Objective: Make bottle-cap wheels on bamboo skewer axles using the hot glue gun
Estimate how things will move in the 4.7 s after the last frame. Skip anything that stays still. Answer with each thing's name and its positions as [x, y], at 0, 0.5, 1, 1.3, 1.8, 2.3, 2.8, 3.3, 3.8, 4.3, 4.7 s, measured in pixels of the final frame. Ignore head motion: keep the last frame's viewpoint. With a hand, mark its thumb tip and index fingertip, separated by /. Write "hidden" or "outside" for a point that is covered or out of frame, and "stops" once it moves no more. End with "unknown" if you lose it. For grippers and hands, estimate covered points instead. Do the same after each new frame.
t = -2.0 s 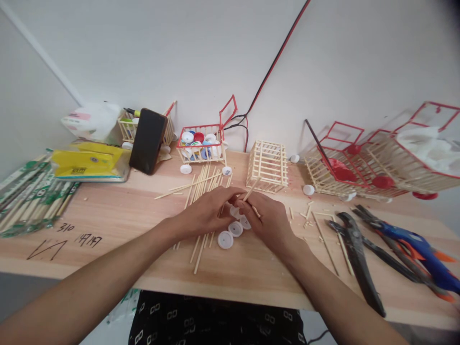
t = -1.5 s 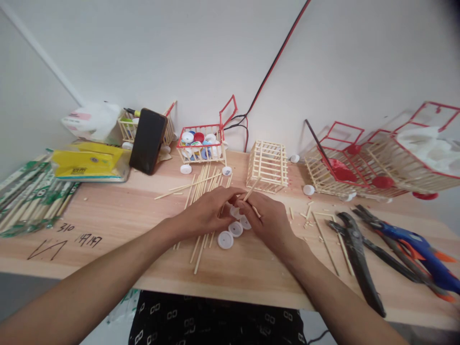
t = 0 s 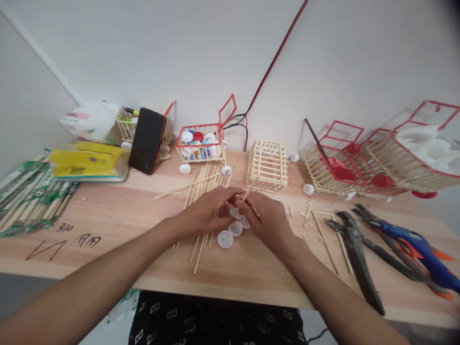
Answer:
left hand: [233, 218]/[247, 201] [233, 218]/[247, 200] [233, 218]/[246, 200] [233, 218]/[246, 200] [234, 219]/[247, 200] [233, 219]/[246, 201] [233, 220]/[246, 202] [234, 220]/[245, 205] [233, 221]/[244, 206] [235, 221]/[242, 208] [234, 221]/[239, 209]

